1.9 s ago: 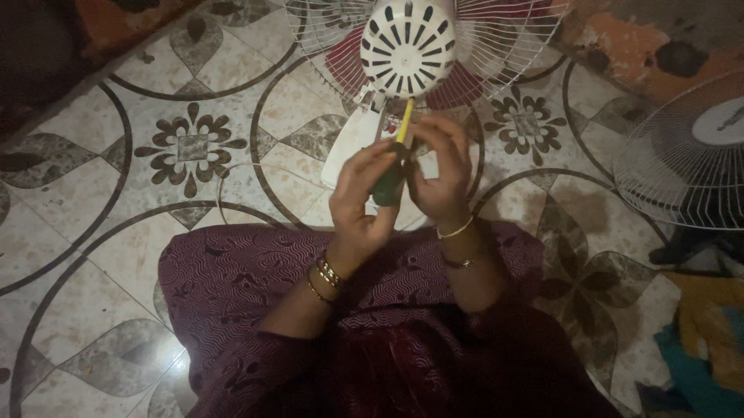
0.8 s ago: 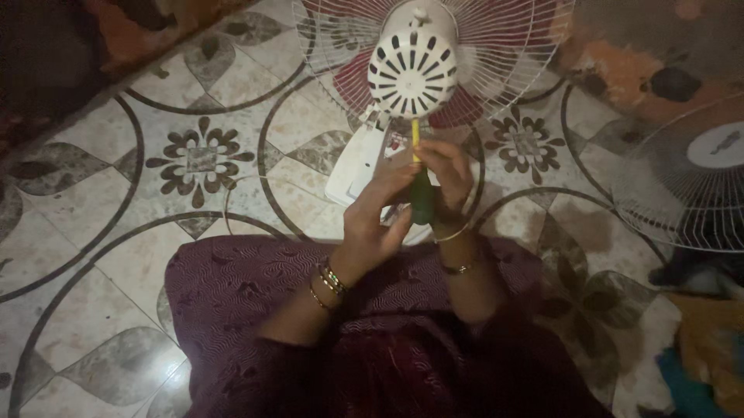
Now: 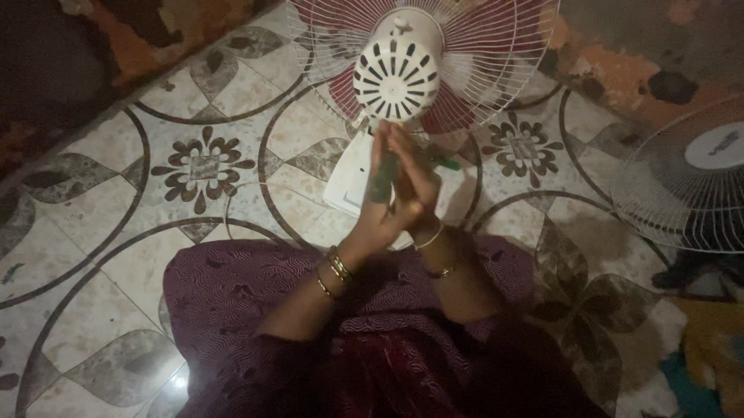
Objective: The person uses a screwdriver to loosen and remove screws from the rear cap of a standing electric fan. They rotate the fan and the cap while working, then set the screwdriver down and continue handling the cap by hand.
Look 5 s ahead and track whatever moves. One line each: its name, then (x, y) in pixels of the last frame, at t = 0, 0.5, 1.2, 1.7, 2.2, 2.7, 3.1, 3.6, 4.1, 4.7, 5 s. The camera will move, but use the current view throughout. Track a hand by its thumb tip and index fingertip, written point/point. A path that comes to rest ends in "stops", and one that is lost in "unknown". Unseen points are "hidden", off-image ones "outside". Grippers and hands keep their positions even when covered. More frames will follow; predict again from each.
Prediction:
screwdriver with green handle and yellow shaft: (387, 163) (408, 162) (416, 169) (423, 168) (445, 164) (454, 167) (461, 181) (404, 185) (408, 182) (411, 186) (412, 188)
left hand: (417, 199)/(375, 125) (398, 201)/(393, 133) (418, 186)/(413, 154) (417, 193)/(417, 149) (430, 210)/(427, 165) (394, 167)/(375, 131) (420, 113)/(388, 52) (433, 121)/(400, 46) (433, 119)/(407, 40) (449, 95)/(422, 41) (453, 98)/(425, 44)
right hand: (395, 175)/(394, 138) (403, 190)/(414, 115) (397, 215)/(434, 198) (412, 199)/(419, 192) (447, 193)/(478, 173) (467, 190)/(467, 163) (468, 190)/(491, 176) (394, 213)/(405, 211) (396, 224)/(421, 231) (392, 241)/(402, 229) (389, 239)/(418, 226)

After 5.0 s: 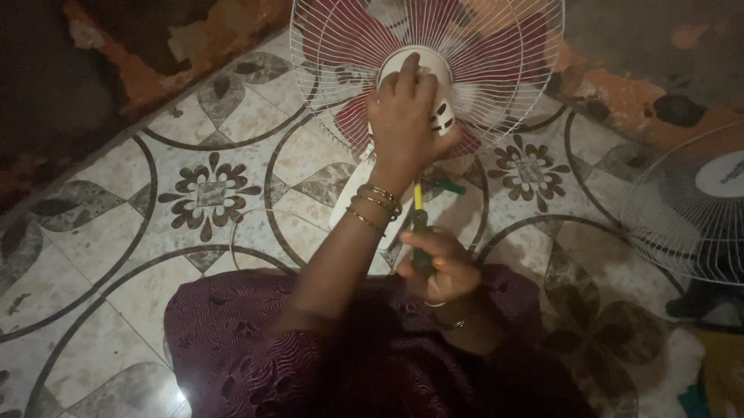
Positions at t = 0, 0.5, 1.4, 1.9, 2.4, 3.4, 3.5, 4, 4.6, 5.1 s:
screwdriver with green handle and yellow shaft: (420, 217) (411, 211) (427, 200) (439, 204) (432, 207) (457, 195) (464, 193) (476, 219) (471, 254) (422, 201)
left hand: (456, 126)/(428, 76) (452, 132)/(429, 71) (445, 137)/(425, 71) (450, 140)/(428, 73) (449, 141)/(427, 74) (446, 141)/(427, 74) (441, 141)/(425, 74) (418, 122)/(398, 74) stops
right hand: (398, 268)/(427, 256) (393, 250)/(417, 233) (430, 243)/(444, 226) (434, 249)/(465, 232) (424, 248)/(450, 224) (473, 216)/(488, 209) (481, 213)/(498, 207) (488, 247)/(486, 236) (474, 293)/(498, 291) (422, 228)/(436, 227)

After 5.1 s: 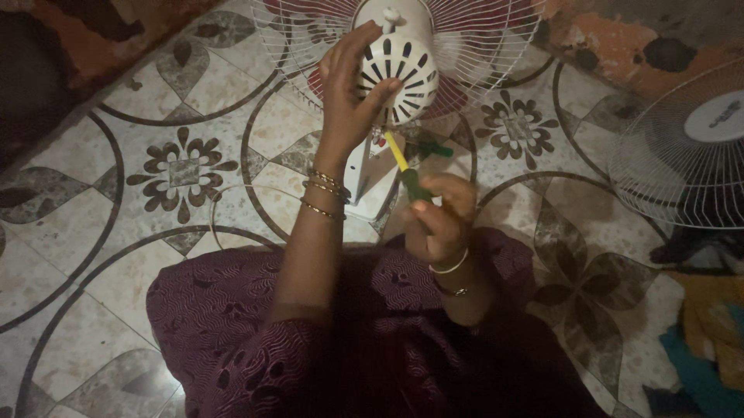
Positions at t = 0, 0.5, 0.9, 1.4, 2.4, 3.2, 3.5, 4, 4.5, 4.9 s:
screwdriver with green handle and yellow shaft: (409, 178) (408, 168) (388, 179) (390, 179) (395, 174) (431, 165) (426, 169) (430, 220) (416, 203) (399, 186)
left hand: (401, 85)/(376, 35) (367, 131)/(352, 116) (375, 148)/(393, 145) (374, 153)/(391, 146) (379, 163)/(405, 150) (397, 176)/(417, 159) (403, 183)/(420, 163) (419, 212)/(440, 203) (403, 198)/(428, 179) (385, 177)/(412, 160)
right hand: (411, 206)/(426, 206) (418, 203)/(443, 191) (387, 222)/(415, 202) (382, 224)/(411, 199) (398, 215)/(414, 208) (450, 194)/(453, 166) (436, 200)/(445, 174) (444, 295)/(449, 258) (412, 263)/(424, 238) (395, 251)/(422, 222)

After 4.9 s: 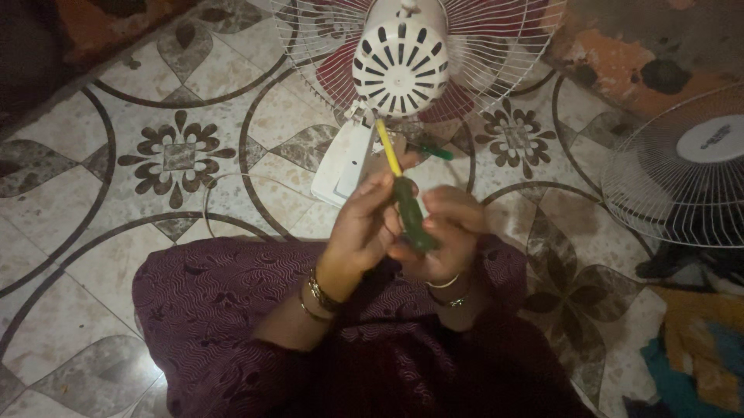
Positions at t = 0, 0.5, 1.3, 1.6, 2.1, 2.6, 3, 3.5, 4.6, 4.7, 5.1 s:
screwdriver with green handle and yellow shaft: (402, 186) (398, 175) (389, 172) (386, 173) (389, 177) (387, 176) (419, 212) (402, 193) (388, 180) (385, 177) (377, 170)
left hand: (388, 176)/(415, 160) (385, 174)/(410, 156) (370, 172)/(401, 154) (375, 176)/(401, 153) (376, 172)/(401, 158) (377, 174)/(401, 167) (410, 207)/(433, 188) (393, 188)/(421, 166) (376, 176)/(400, 143) (372, 176)/(397, 140) (368, 165)/(393, 147)
right hand: (395, 251)/(424, 223) (378, 230)/(409, 214) (384, 213)/(411, 208) (371, 221)/(398, 204) (381, 225)/(405, 213) (368, 211)/(402, 182) (402, 242)/(424, 226) (385, 223)/(406, 209) (362, 240)/(403, 217) (365, 237)/(403, 222) (366, 235)/(389, 212)

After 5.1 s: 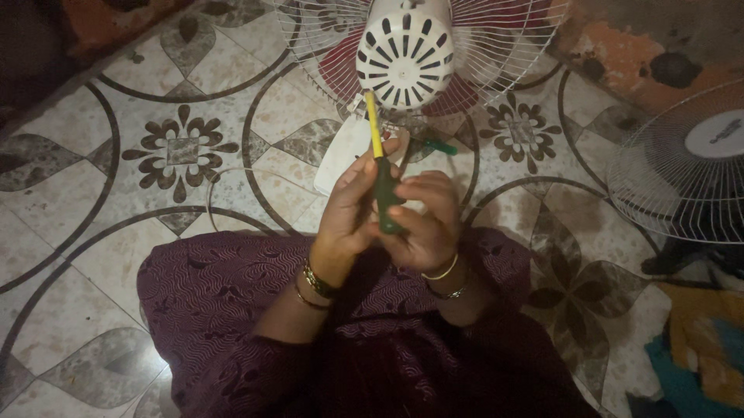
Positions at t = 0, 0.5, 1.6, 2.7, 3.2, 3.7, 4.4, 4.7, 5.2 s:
screwdriver with green handle and yellow shaft: (381, 166) (376, 166) (369, 166) (487, 202) (522, 195) (506, 197) (453, 160) (466, 159) (451, 154)
left hand: (372, 160)/(398, 142) (364, 157)/(394, 142) (353, 156)/(388, 144) (394, 177)/(431, 172) (415, 184)/(433, 164) (421, 190)/(435, 171) (459, 252)/(441, 172) (463, 268)/(446, 173) (468, 268)/(443, 177)
right hand: (370, 232)/(393, 209) (364, 231)/(380, 210) (350, 228)/(378, 198) (485, 205)/(484, 185) (525, 199)/(541, 178) (500, 209)/(511, 182) (443, 186)/(454, 156) (454, 175)/(469, 164) (441, 193)/(464, 174)

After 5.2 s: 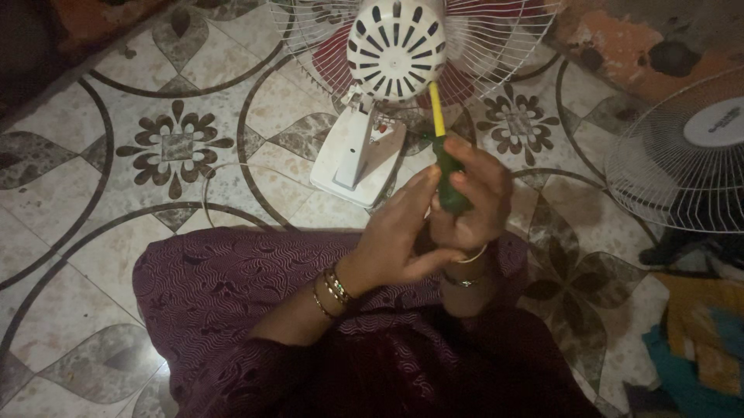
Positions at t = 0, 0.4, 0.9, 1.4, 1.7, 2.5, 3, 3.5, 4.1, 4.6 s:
screwdriver with green handle and yellow shaft: (443, 146) (457, 142) (443, 146) (398, 152) (430, 150) (469, 153) (448, 146) (515, 201) (469, 145) (441, 145)
left hand: (463, 261)/(435, 170) (462, 263)/(441, 173) (456, 265)/(434, 169) (411, 276)/(379, 170) (429, 298)/(420, 182) (459, 297)/(463, 189) (448, 260)/(432, 168) (455, 242)/(451, 181) (440, 223)/(443, 175) (444, 237)/(431, 176)
right hand: (434, 186)/(456, 167) (479, 198)/(482, 178) (435, 213)/(455, 190) (421, 261)/(402, 196) (447, 261)/(463, 186) (481, 215)/(496, 173) (438, 173)/(459, 157) (520, 252)/(553, 222) (466, 186)/(489, 173) (432, 172)/(452, 166)

